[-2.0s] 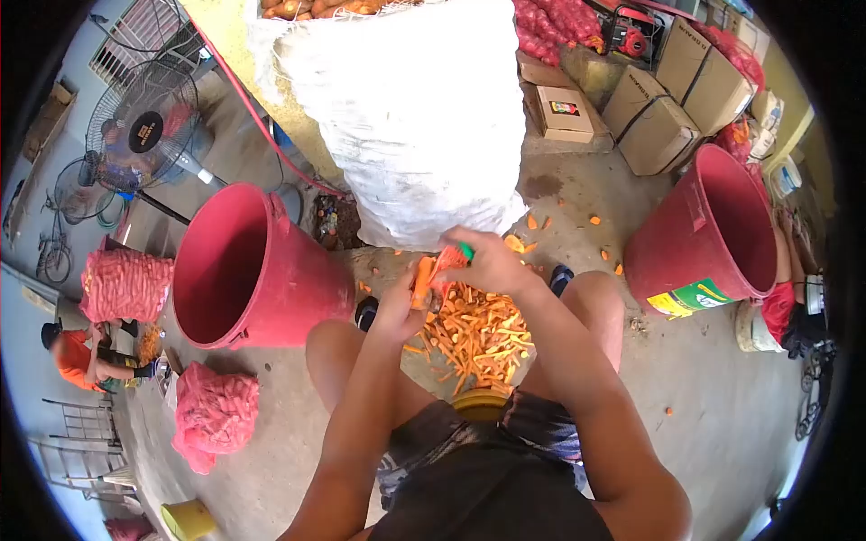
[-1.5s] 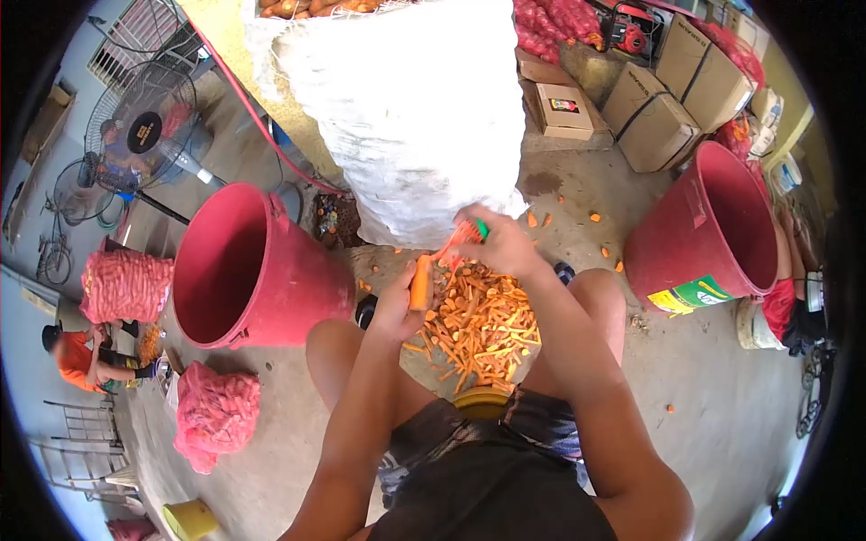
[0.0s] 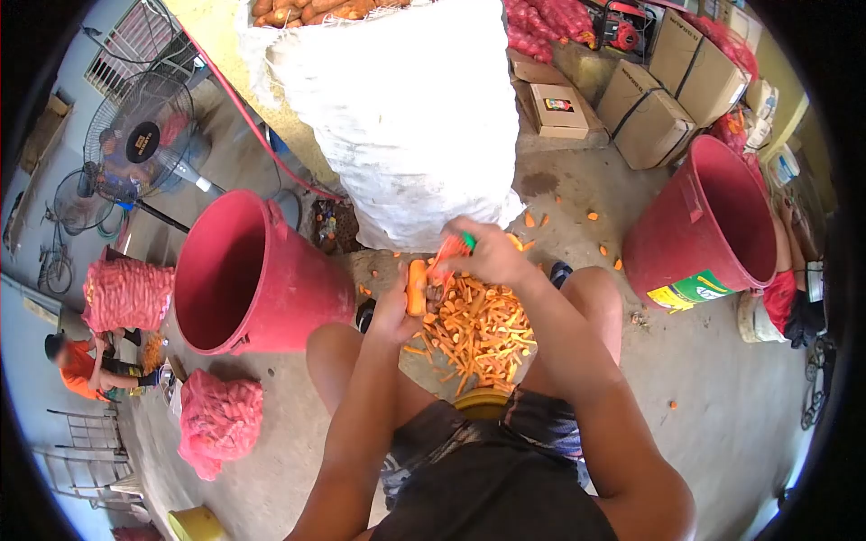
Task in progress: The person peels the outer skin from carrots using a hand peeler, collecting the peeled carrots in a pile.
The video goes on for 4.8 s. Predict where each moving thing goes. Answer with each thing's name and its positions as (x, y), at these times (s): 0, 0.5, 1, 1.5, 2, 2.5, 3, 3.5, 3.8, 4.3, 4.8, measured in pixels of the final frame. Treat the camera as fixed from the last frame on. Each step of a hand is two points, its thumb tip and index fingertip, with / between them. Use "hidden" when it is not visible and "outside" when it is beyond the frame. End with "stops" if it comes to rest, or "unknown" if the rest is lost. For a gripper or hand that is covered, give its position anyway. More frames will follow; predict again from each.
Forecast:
slender carrot: (417, 287) (424, 295) (425, 290) (417, 288) (417, 275) (396, 275) (409, 278) (208, 250) hidden hidden hidden
short stubby carrot: hidden hidden hidden hidden hidden hidden hidden hidden hidden outside (401, 241)
orange hand peeler: (445, 260) (466, 227) (446, 257) (438, 277) (445, 282) (435, 286) (458, 254) (480, 222) (477, 240) (477, 227) (436, 261)
green-handled knife: (468, 241) (488, 209) (465, 235) (449, 257) (453, 265) (443, 270) (432, 273) (480, 197) (478, 219) (475, 207) (449, 238)
left hand: (404, 265)/(426, 267) (415, 266)/(437, 271) (414, 265)/(435, 268) (404, 265)/(424, 268) (434, 276)/(426, 276) (384, 253)/(387, 258) (398, 262)/(408, 265) (226, 221)/(235, 195) (312, 9)/(307, 2) outside/(315, 2) (408, 248)/(392, 234)
right hand: (449, 261)/(449, 231) (468, 234)/(474, 210) (449, 263)/(450, 231) (436, 285)/(436, 249) (455, 273)/(448, 257) (450, 278)/(442, 264) (439, 273)/(446, 254) (495, 205)/(492, 196) (495, 228)/(480, 215) (491, 213)/(477, 206) (444, 245)/(439, 236)

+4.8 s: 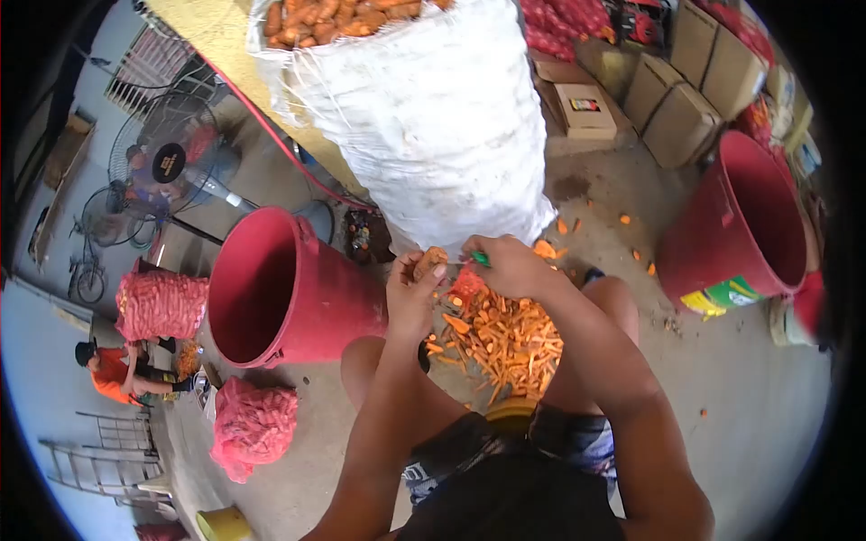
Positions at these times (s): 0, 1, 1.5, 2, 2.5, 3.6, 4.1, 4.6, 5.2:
short stubby carrot: (430, 261) (437, 279) (453, 294) (449, 289) (442, 286) stops
orange hand peeler: (465, 281) (477, 273) (468, 278) (468, 271) (471, 259) (472, 265) (475, 255) (482, 248) (479, 263)
green-handled knife: (479, 257) (501, 242) (497, 251) (498, 247) (501, 239) (496, 247) (504, 237) (510, 233) (502, 244)
left hand: (437, 269)/(422, 255) (451, 302)/(433, 263) (457, 319)/(442, 279) (450, 308)/(439, 278) (433, 303)/(436, 269) (443, 307)/(438, 272) (441, 304)/(438, 267) (444, 314)/(439, 276) (442, 307)/(438, 271)
right hand: (473, 265)/(468, 255) (478, 278)/(484, 252) (469, 279)/(468, 260) (467, 273)/(465, 252) (470, 260)/(471, 241) (467, 274)/(468, 252) (475, 261)/(478, 241) (481, 258)/(485, 238) (475, 272)/(477, 247)

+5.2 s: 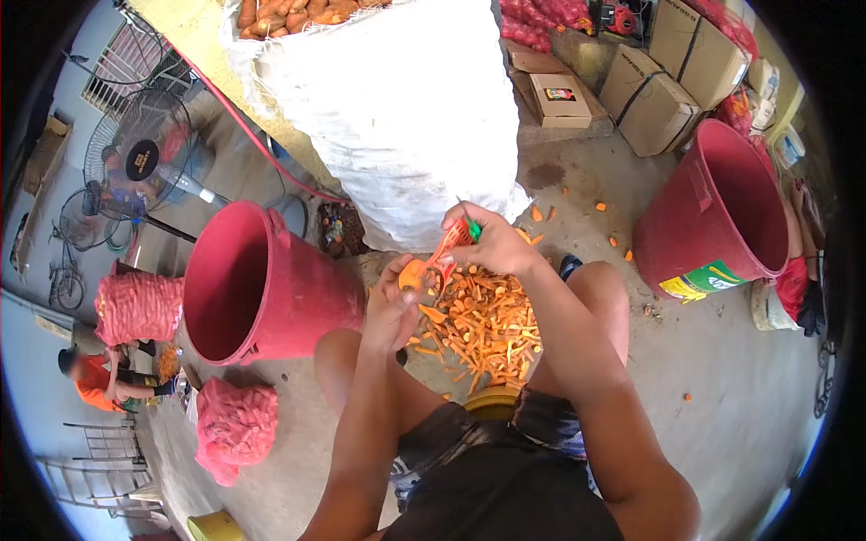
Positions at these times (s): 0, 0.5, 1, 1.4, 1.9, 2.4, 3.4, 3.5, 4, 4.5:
large thick carrot: hidden hidden hidden hidden hidden hidden (338, 4) (342, 8) outside (398, 241)
orange hand peeler: (449, 248) (455, 241) (457, 236) (459, 231) (450, 262) (443, 288) (473, 220) (475, 218) (485, 221) (447, 247)
green-handled knife: (472, 227) (478, 224) (483, 217) (487, 214) (469, 241) (446, 269) (480, 197) (481, 196) (495, 196) (455, 227)
left hand: (413, 293)/(409, 256) (421, 298)/(413, 263) (413, 299)/(412, 264) (408, 298)/(413, 263) (402, 283)/(417, 264) (433, 285)/(427, 280) (329, 9)/outside (326, 16)/outside outside (377, 232)/(404, 230)
right hand: (446, 257)/(448, 231) (453, 250)/(458, 227) (455, 248)/(460, 224) (458, 239)/(465, 218) (459, 252)/(459, 233) (453, 275)/(448, 261) (491, 203)/(485, 198) (491, 201)/(485, 195) (499, 202)/(495, 196) (461, 231)/(456, 219)

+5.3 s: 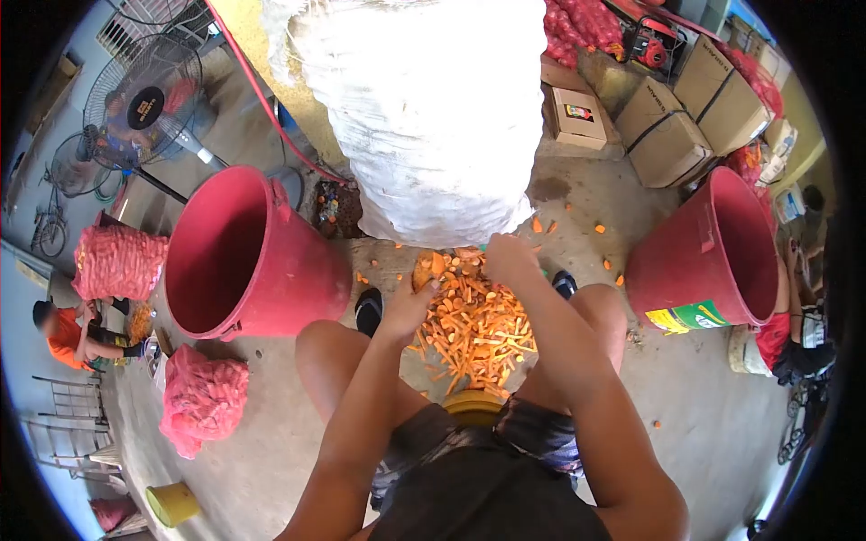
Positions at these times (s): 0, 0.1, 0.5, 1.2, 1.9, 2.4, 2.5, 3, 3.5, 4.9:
large thick carrot: (429, 270) (428, 269) (444, 273) (443, 277) (431, 275) (429, 297) (430, 297) (434, 282) (426, 281) (404, 265)
green-handled knife: (467, 258) (466, 261) (476, 262) (478, 261) (480, 252) (444, 279) (449, 275) (455, 268) (460, 273) (496, 246)
left hand: (438, 280)/(433, 272) (438, 280)/(431, 273) (449, 289)/(444, 281) (447, 297)/(436, 287) (432, 289)/(444, 262) (434, 289)/(442, 285) (434, 290)/(442, 287) (436, 295)/(446, 287) (437, 300)/(441, 285) (425, 275)/(407, 252)
right hand: (495, 262)/(500, 251) (482, 273)/(485, 261) (492, 273)/(495, 263) (489, 278)/(492, 269) (488, 264)/(491, 256) (458, 286)/(462, 271) (461, 280)/(467, 265) (470, 278)/(476, 265) (480, 283)/(478, 272) (503, 255)/(503, 255)

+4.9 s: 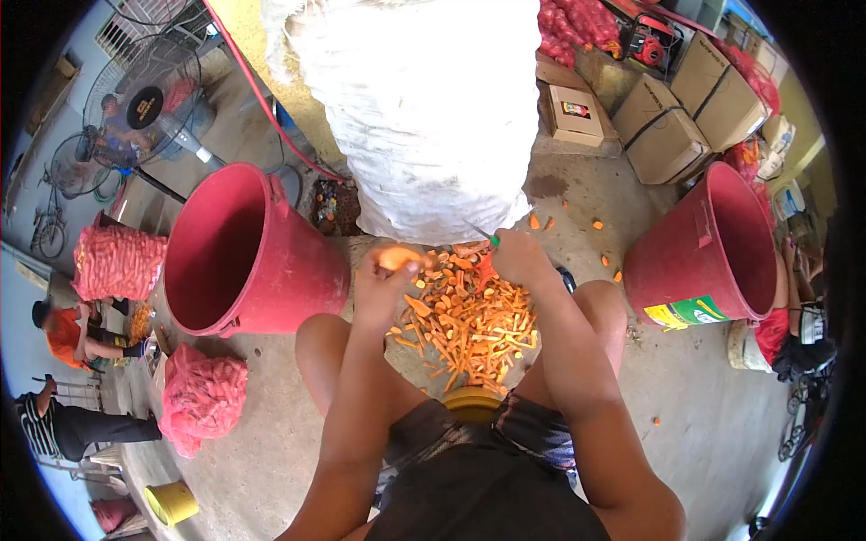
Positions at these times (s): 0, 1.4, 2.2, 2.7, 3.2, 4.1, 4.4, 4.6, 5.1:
large thick carrot: (401, 258) (433, 271) (427, 271) (423, 277) (438, 277) (410, 270) (419, 279) (423, 288) (415, 286)
orange hand peeler: (486, 269) hidden hidden hidden hidden (464, 268) (454, 253) (443, 269) (447, 260)
green-handled knife: (492, 239) (462, 253) (447, 278) (466, 256) (478, 256) (480, 248) (481, 237) (471, 247) (472, 245)
left hand: (422, 268)/(403, 245) (432, 298)/(444, 271) (430, 297)/(433, 276) (437, 303)/(425, 272) (442, 308)/(433, 279) (402, 258)/(409, 246) (412, 260)/(423, 248) (416, 262)/(431, 253) (404, 263)/(423, 255)
right hand: (499, 249)/(500, 248) (476, 266)/(481, 253) (457, 290)/(460, 275) (480, 273)/(484, 263) (490, 275)/(493, 265) (468, 273)/(466, 254) (457, 262)/(465, 239) (450, 266)/(452, 239) (450, 260)/(451, 236)

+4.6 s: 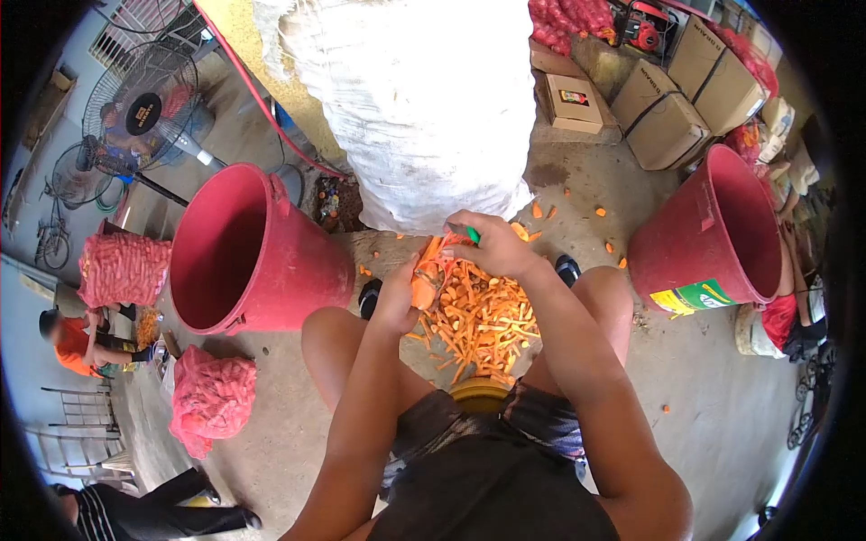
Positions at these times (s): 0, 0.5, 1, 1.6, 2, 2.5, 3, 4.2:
orange hand peeler: (444, 257) (447, 248) (462, 227) (473, 227) (430, 282) (446, 245) (457, 231) (479, 255)
green-handled knife: (471, 234) (471, 232) (489, 215) (495, 211) (458, 255) (472, 229) (482, 220) (488, 233)
left hand: (416, 251)/(431, 242) (405, 253)/(424, 244) (403, 255)/(426, 254) (417, 264)/(443, 269) (407, 253)/(430, 252) (398, 255)/(419, 254) (409, 259)/(423, 249) (420, 262)/(439, 273)
right hand: (450, 254)/(451, 227) (450, 248)/(451, 224) (469, 229)/(472, 209) (476, 224)/(484, 206) (441, 270)/(440, 245) (448, 246)/(451, 217) (459, 235)/(464, 212) (488, 247)/(486, 231)

